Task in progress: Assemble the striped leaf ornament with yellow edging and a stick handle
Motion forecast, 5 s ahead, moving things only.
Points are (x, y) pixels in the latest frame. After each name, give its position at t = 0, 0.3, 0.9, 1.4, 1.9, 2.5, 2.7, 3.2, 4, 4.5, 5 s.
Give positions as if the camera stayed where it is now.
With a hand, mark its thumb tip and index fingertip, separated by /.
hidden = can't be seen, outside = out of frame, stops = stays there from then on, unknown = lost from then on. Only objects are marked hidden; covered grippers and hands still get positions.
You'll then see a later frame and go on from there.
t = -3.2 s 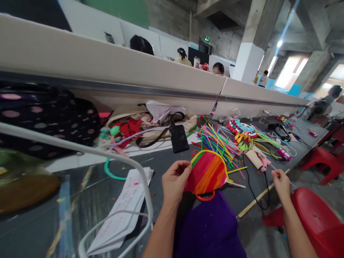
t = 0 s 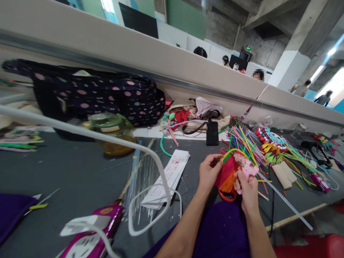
pink hot glue gun: (247, 168) (247, 169) (246, 169) (245, 169) (245, 170) (245, 171) (245, 171) (243, 172) (242, 173) stops
right hand: (240, 170)/(235, 176) (239, 170)/(235, 178) (238, 171)/(236, 180) (238, 171)/(236, 181) (238, 172)/(236, 182) (236, 174)/(236, 185) (237, 174)/(236, 184) (236, 175)/(234, 185) (234, 177)/(235, 189) stops

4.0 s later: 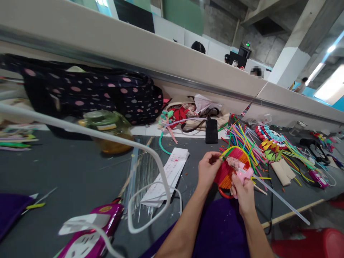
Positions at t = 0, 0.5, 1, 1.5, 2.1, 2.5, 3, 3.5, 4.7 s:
striped leaf ornament with yellow edging and stick handle: (230, 169) (230, 169) (230, 169) (230, 170) (231, 169) (230, 169) (233, 167) (234, 168) (236, 170)
pink hot glue gun: (241, 171) (241, 171) (241, 172) (240, 172) (243, 172) (246, 171) (294, 175) hidden hidden
right hand: (234, 174)/(234, 186) (233, 175)/(235, 185) (233, 176)/(233, 187) (232, 176)/(233, 187) (235, 175)/(232, 182) (237, 173)/(233, 178) (288, 176)/(287, 176) unknown

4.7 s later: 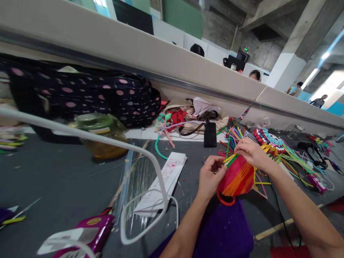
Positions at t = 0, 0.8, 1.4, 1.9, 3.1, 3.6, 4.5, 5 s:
striped leaf ornament with yellow edging and stick handle: (237, 176) (237, 178) (237, 178) (237, 180) (238, 181) (238, 181) (248, 167) (243, 176)
left hand: (226, 166)/(225, 162) (227, 167)/(228, 165) (226, 167)/(228, 166) (227, 168)/(228, 166) (227, 169)/(229, 167) (227, 168)/(228, 167) (237, 154)/(240, 153) (233, 161)/(234, 158)
right hand: (237, 151)/(235, 155) (237, 151)/(235, 155) (242, 157)/(233, 160) (239, 158)/(232, 161) (244, 156)/(237, 159) (244, 155)/(239, 157) (285, 159)/(285, 172) (293, 178)/(289, 180)

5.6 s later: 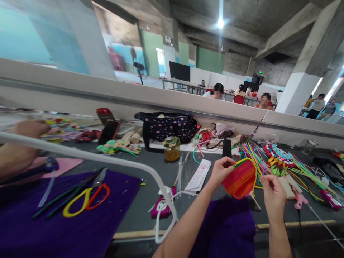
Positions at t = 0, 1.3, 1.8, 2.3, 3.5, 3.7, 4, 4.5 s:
striped leaf ornament with yellow edging and stick handle: (240, 179) (246, 179) (248, 180) (249, 182) stops
left hand: (234, 168)/(235, 166) (240, 169)/(238, 167) (242, 170)/(241, 168) (242, 172)/(242, 170) (244, 174)/(245, 172) stops

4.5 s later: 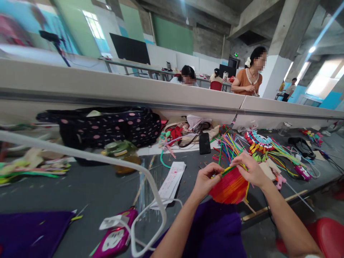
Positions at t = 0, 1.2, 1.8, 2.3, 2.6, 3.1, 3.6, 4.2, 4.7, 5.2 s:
striped leaf ornament with yellow edging and stick handle: (230, 186) (228, 185) (232, 191) (233, 206) (232, 212) (233, 215) (233, 215) (234, 216) stops
left hand: (221, 175)/(223, 174) (220, 175)/(222, 173) (219, 180)/(217, 177) (219, 189)/(217, 192) (219, 196)/(217, 197) (219, 200)/(217, 199) (213, 197)/(213, 194) (215, 200)/(222, 198) (215, 201)/(220, 200) (216, 203)/(219, 201)
right hand: (238, 166)/(232, 165) (242, 172)/(240, 170) (248, 192)/(247, 186) (251, 207)/(257, 194) (252, 213)/(260, 196) (253, 215)/(262, 197) (253, 214)/(262, 196) (253, 214)/(262, 196) (253, 216)/(262, 196) (252, 218)/(262, 196)

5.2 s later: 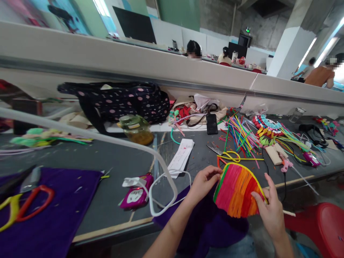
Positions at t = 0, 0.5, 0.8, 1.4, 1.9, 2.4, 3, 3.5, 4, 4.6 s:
striped leaf ornament with yellow edging and stick handle: (238, 190) (239, 190) (240, 190) (240, 190) (240, 190) (237, 191) (238, 192) (248, 156) (228, 153) (207, 144)
left hand: (220, 176)/(224, 175) (220, 176)/(223, 174) (218, 175)/(223, 177) (219, 178)/(224, 180) (218, 173)/(224, 172) (221, 171)/(228, 169) (215, 157)/(217, 156) (222, 166)/(220, 164) (233, 170)/(230, 162) (215, 166)/(213, 163)
right hand: (255, 192)/(266, 175) (256, 189)/(267, 174) (257, 188)/(268, 175) (258, 189)/(268, 175) (257, 189)/(268, 175) (255, 189)/(266, 174) (256, 190)/(268, 175) (255, 173)/(262, 164) (241, 170)/(245, 162) (201, 153)/(196, 144)

